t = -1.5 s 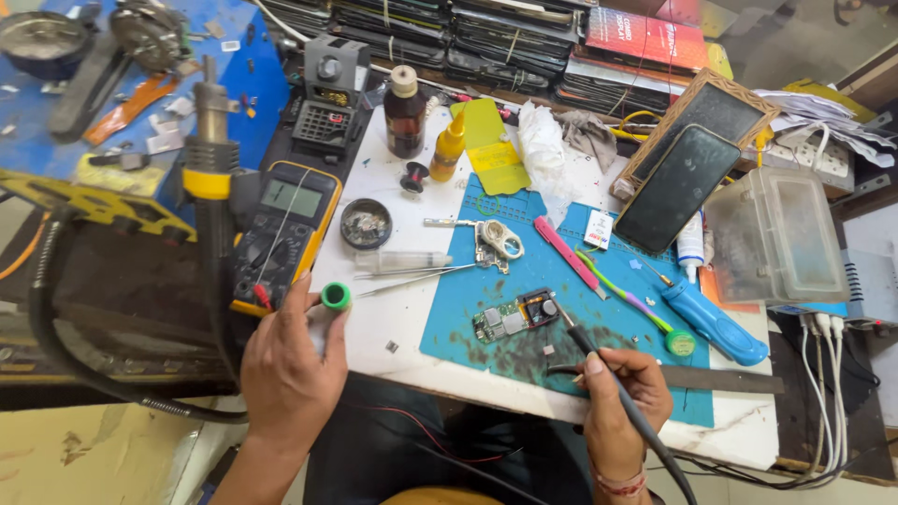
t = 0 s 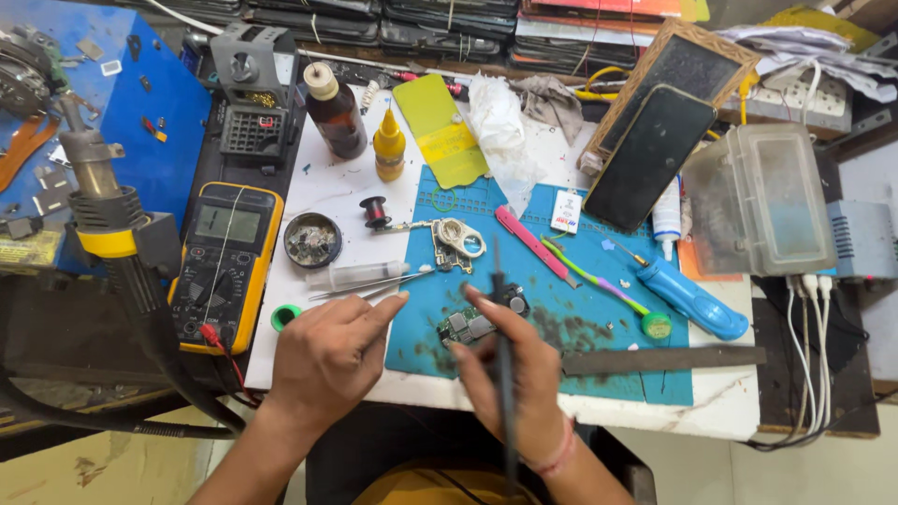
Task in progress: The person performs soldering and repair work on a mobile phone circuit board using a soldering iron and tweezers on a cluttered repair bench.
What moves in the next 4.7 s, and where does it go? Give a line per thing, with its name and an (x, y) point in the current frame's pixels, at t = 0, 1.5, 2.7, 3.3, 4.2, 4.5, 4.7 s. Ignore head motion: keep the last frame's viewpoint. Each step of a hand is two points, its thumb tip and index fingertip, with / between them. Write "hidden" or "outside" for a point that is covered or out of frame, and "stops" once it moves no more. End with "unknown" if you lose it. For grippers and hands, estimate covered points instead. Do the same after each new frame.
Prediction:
dark-handled soldering iron: (502, 351) (494, 386) (498, 366) (498, 369) (508, 352) (502, 368) (507, 374)
left hand: (383, 327)/(402, 293) (437, 369)/(443, 351) (432, 370)/(440, 340) (434, 373)/(437, 350) (421, 365)/(433, 332) (426, 374)/(436, 340) (426, 378)/(439, 344)
right hand: (460, 351)/(485, 303) (470, 376)/(483, 362) (469, 376)/(481, 358) (470, 381)/(483, 362) (482, 373)/(491, 343) (474, 391)/(483, 366) (477, 400)/(489, 374)

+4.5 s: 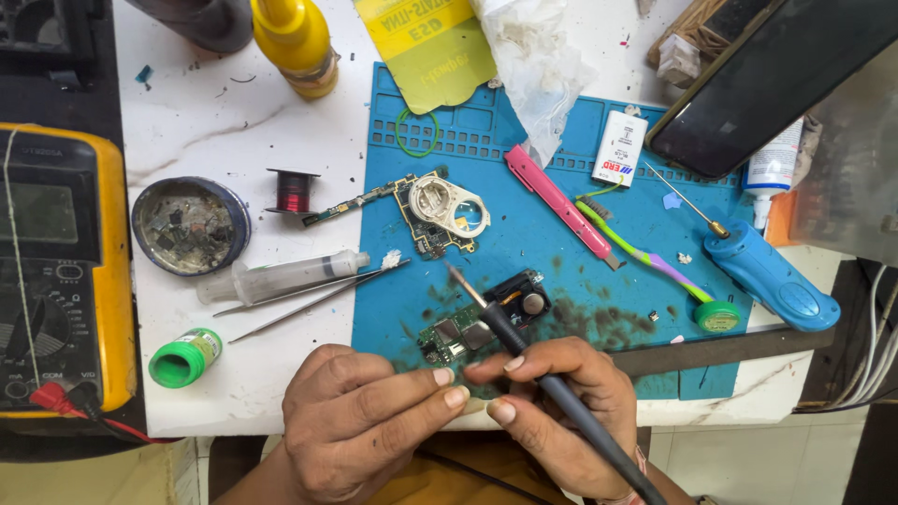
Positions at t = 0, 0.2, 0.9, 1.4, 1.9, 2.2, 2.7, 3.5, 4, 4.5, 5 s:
dark-handled soldering iron: (544, 377) (550, 386) (545, 383) (590, 398) (535, 443) (535, 442) (536, 449) (536, 453) (540, 461) (536, 450) (535, 450)
green phone circuit board with speaker: (481, 321) (481, 321) (481, 321) (486, 320) (490, 321) (491, 321) (491, 327) (492, 330) (494, 332) stops
left hand: (439, 419)/(455, 386) (440, 431)/(460, 394) (444, 412)/(462, 389) (436, 356)/(440, 326) (442, 365)/(444, 334) (444, 367)/(445, 334) (445, 371)/(445, 338) stops
right hand: (502, 405)/(518, 373) (505, 414)/(526, 388) (495, 397)/(526, 385) (585, 432)/(608, 380) (551, 459)/(540, 432) (553, 460)/(543, 439) (553, 466)/(544, 445) (554, 470)/(542, 450) (553, 478)/(548, 460) (549, 459)/(554, 444) (548, 461)/(552, 445)

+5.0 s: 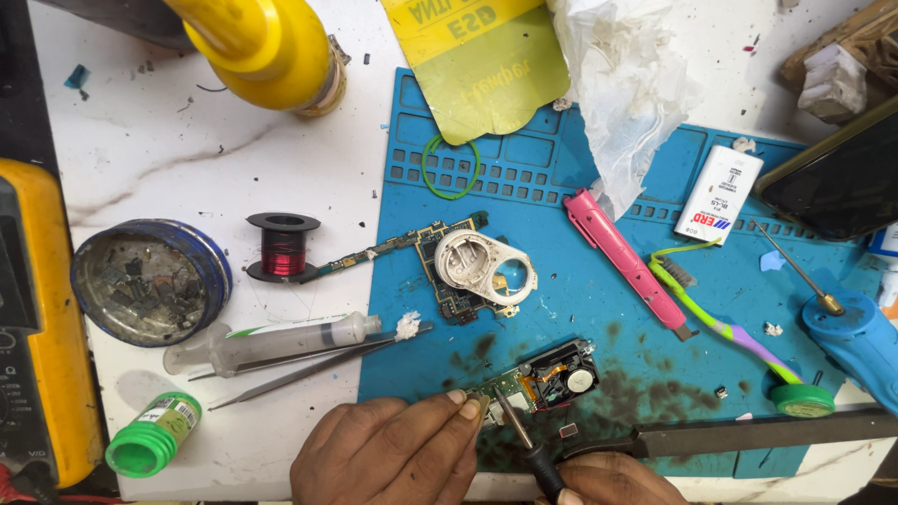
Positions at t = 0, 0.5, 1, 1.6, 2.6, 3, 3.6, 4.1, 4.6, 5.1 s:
dark-handled soldering iron: (550, 480) (550, 479) (549, 478) (579, 471) outside (601, 500) (576, 485) (569, 484) (568, 481) (565, 493)
green phone circuit board with speaker: (523, 384) (525, 384) (521, 382) (521, 381) (518, 313) (518, 313) (517, 334) (518, 348) (517, 360) (522, 392)
left hand: (463, 433)/(467, 408) (465, 435)/(470, 409) (467, 432)/(469, 406) (463, 426)/(465, 406) (436, 495)/(436, 482) (448, 460)/(445, 425) (445, 429)/(457, 404) (445, 430)/(460, 403) (444, 424)/(459, 403) (444, 395)/(438, 391)
right hand: (563, 495)/(568, 475) (563, 495)/(565, 476) (564, 494)/(569, 475) (558, 488)/(582, 470) (591, 494)/(623, 490) (569, 461)/(597, 455) (551, 464)/(580, 464) (545, 463)/(569, 465) (543, 457)/(568, 462) (537, 463)/(561, 469)

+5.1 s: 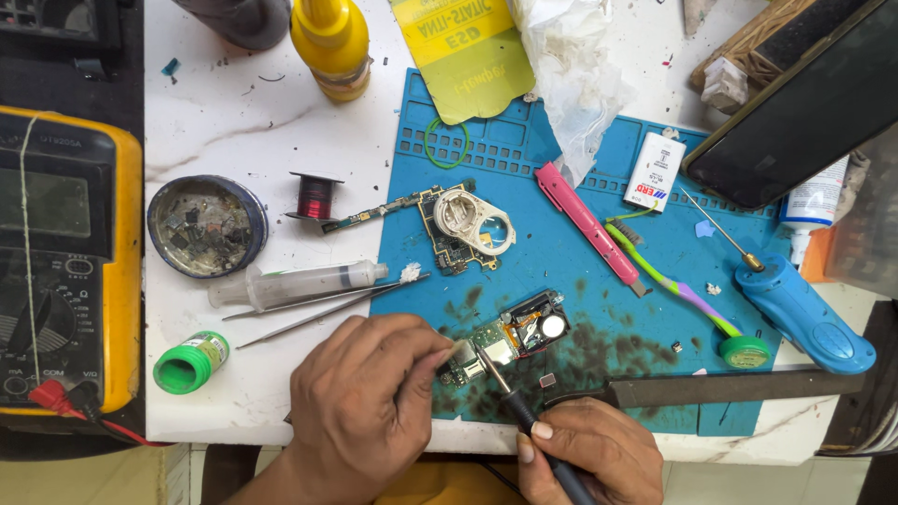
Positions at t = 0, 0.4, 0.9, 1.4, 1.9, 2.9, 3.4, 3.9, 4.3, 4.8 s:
dark-handled soldering iron: (547, 449) (555, 448) (569, 448) (581, 452) (585, 455) (613, 496) outside outside outside hidden
green phone circuit board with speaker: (502, 338) (502, 338) (502, 341) (508, 343) (503, 339) (500, 375) stops
left hand: (439, 349)/(434, 343) (428, 340)/(417, 313) (485, 414)/(487, 357) (482, 386)/(459, 316) (489, 380)/(474, 337) (493, 420)/(462, 378) outside (361, 492)/(345, 492) (347, 499)/(329, 503) (352, 492)/(334, 495)
right hand: (523, 430)/(541, 422) (532, 429)/(555, 421) (551, 434)/(575, 425) (562, 438)/(588, 428) (564, 439)/(591, 429) (580, 471)/(626, 471) outside outside outside (373, 443)/(370, 429)

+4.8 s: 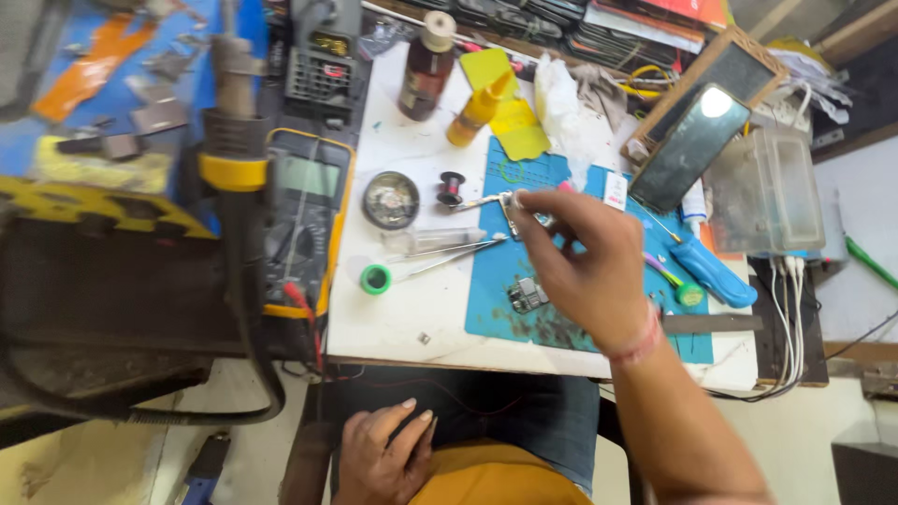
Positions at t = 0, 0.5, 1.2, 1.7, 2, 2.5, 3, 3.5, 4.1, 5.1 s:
green phone circuit board with speaker: (530, 293) (537, 290) (534, 289) (512, 306) (512, 306) (512, 306) (512, 306) (512, 306) (512, 303) (515, 297)
left hand: (432, 429)/(426, 414) (467, 419)/(471, 412) (532, 310)/(537, 266) (495, 297)/(502, 267) (479, 273)/(483, 248) (489, 302)/(491, 288) (482, 299)/(484, 291) (484, 308)/(483, 293) (499, 328)/(492, 309) (497, 325)/(494, 309)
right hand: (523, 221)/(527, 202) (574, 303)/(585, 256) (616, 294)/(623, 283) (607, 291)/(614, 279) (596, 287)/(603, 270) (526, 253)/(518, 235) (519, 349)/(517, 329) (554, 328)/(559, 324) (549, 328)/(552, 317) (534, 344)/(533, 327)

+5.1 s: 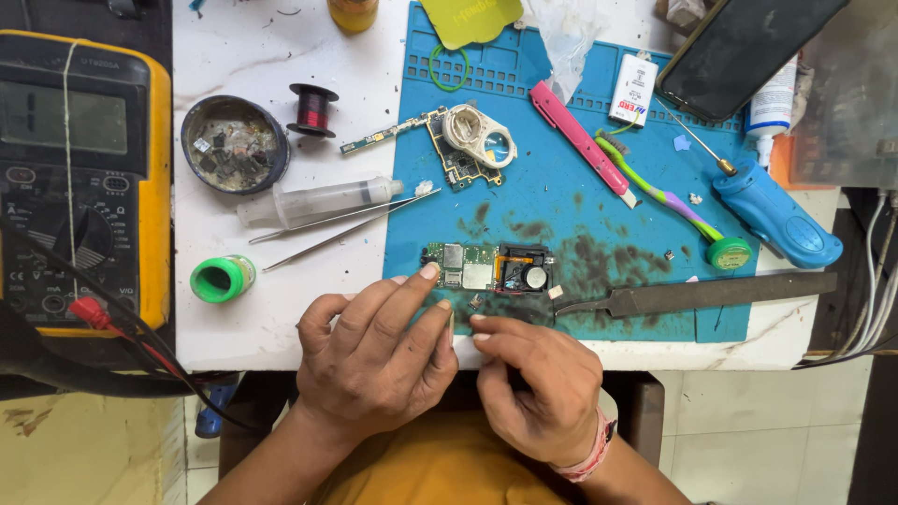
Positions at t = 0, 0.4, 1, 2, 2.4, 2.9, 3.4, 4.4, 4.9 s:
green phone circuit board with speaker: (488, 268) (492, 272) (495, 273) (487, 278) (477, 278) (473, 326) (473, 326) (450, 305) (450, 305)
tiny metal charging connector: (476, 302) (476, 302) (478, 307) (538, 237) (530, 246) stops
left hand: (444, 325)/(442, 303) (441, 328)/(442, 297) (439, 331)/(438, 298) (443, 340)/(438, 315) (455, 359)/(450, 324) (457, 450)/(463, 431) outside (445, 351)/(438, 316) (445, 349)/(437, 313)
right hand: (498, 349)/(492, 333) (502, 334)/(508, 321) (477, 332)/(482, 314) (549, 234)/(576, 219) (544, 310)/(539, 288) (260, 186)/(172, 83) unknown

